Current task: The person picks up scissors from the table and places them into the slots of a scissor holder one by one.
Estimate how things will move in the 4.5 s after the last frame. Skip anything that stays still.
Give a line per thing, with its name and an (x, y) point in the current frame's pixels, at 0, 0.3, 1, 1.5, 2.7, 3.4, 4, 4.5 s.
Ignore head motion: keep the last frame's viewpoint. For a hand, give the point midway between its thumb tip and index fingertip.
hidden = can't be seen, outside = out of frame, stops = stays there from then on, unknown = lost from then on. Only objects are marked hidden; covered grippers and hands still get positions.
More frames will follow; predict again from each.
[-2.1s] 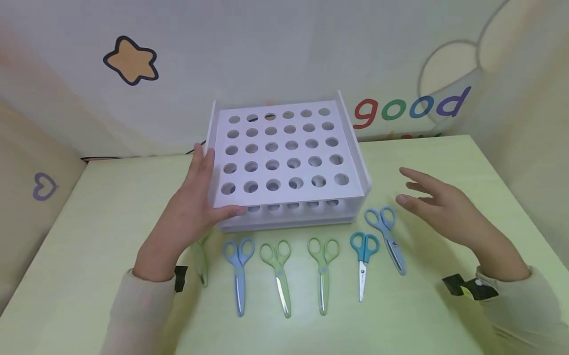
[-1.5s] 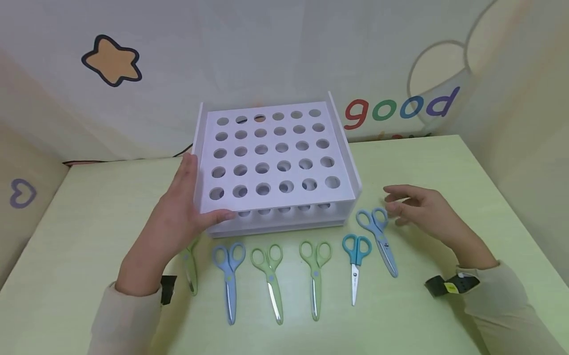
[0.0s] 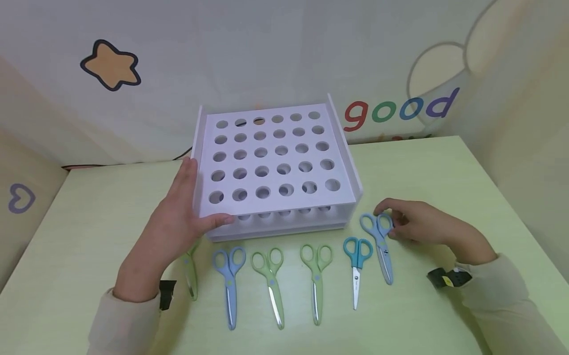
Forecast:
light blue scissors: (381, 243) (379, 245) (382, 248) (404, 226) (397, 211) (363, 154) (343, 165) (337, 173)
right hand: (378, 222) (379, 224) (390, 231) (411, 211) (409, 185) (382, 132) (352, 147) (344, 164)

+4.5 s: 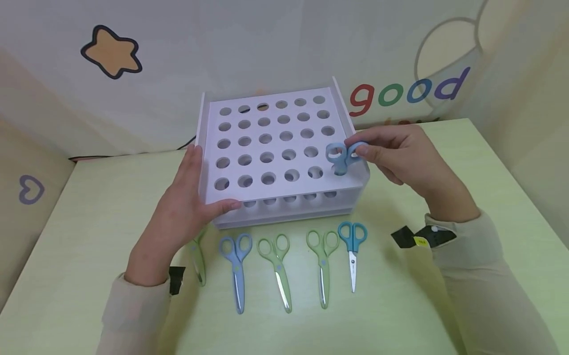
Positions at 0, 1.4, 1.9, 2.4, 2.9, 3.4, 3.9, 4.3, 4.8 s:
right hand: (350, 149) (345, 156) (349, 149) (374, 169) (366, 209) (354, 227) (353, 229) (356, 229) (365, 223)

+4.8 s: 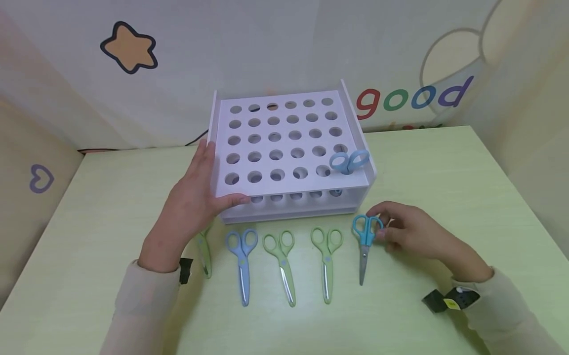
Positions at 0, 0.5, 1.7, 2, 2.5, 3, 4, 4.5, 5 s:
teal-handled scissors: (365, 246) (373, 236) (382, 226) (383, 217) (374, 202) (352, 180) (316, 157) (310, 159) (306, 165)
right hand: (369, 222) (377, 208) (380, 206) (384, 199) (376, 183) (360, 162) (322, 142) (315, 147) (308, 159)

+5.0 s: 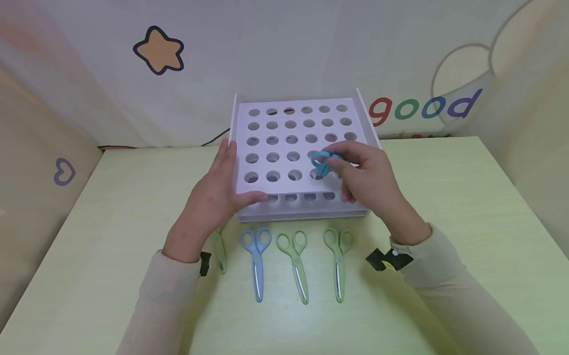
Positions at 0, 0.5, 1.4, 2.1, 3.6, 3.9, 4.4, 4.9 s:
light green scissors: (339, 258) (339, 258) (339, 258) (339, 258) (339, 258) (339, 265) (340, 262) (352, 255)
right hand: (325, 160) (322, 161) (315, 165) (343, 169) (343, 238) (346, 246) (349, 237) (352, 223)

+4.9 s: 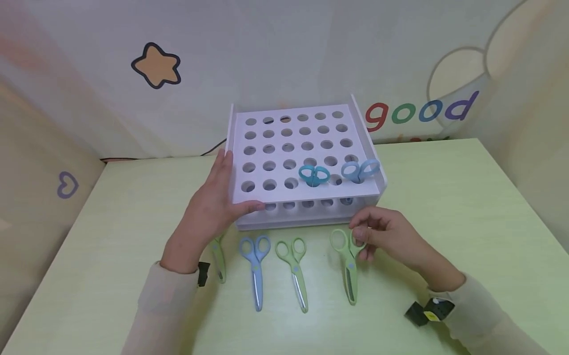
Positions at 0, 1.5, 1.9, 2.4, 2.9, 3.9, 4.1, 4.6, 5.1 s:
light green scissors: (349, 261) (319, 203) (301, 176) (284, 167) (272, 170) (268, 178) stops
right hand: (350, 229) (329, 178) (315, 156) (297, 147) (284, 153) (274, 171) (275, 171) (288, 165) (311, 200)

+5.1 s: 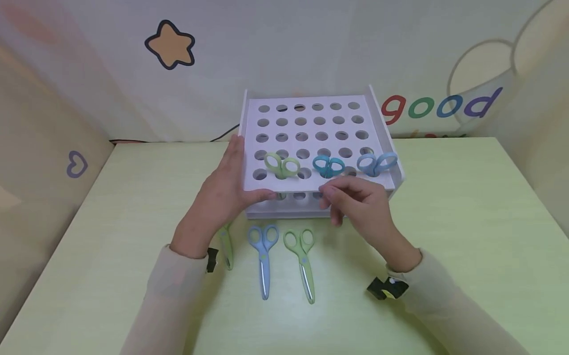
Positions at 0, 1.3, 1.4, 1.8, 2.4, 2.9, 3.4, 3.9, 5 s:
light green scissors: (304, 259) (304, 259) (304, 259) (305, 267) (311, 268) (310, 265) (319, 246) (326, 237) (364, 190)
right hand: (325, 192) (307, 233) (306, 234) (312, 244) (317, 242) (313, 235) (315, 213) (320, 205) (368, 154)

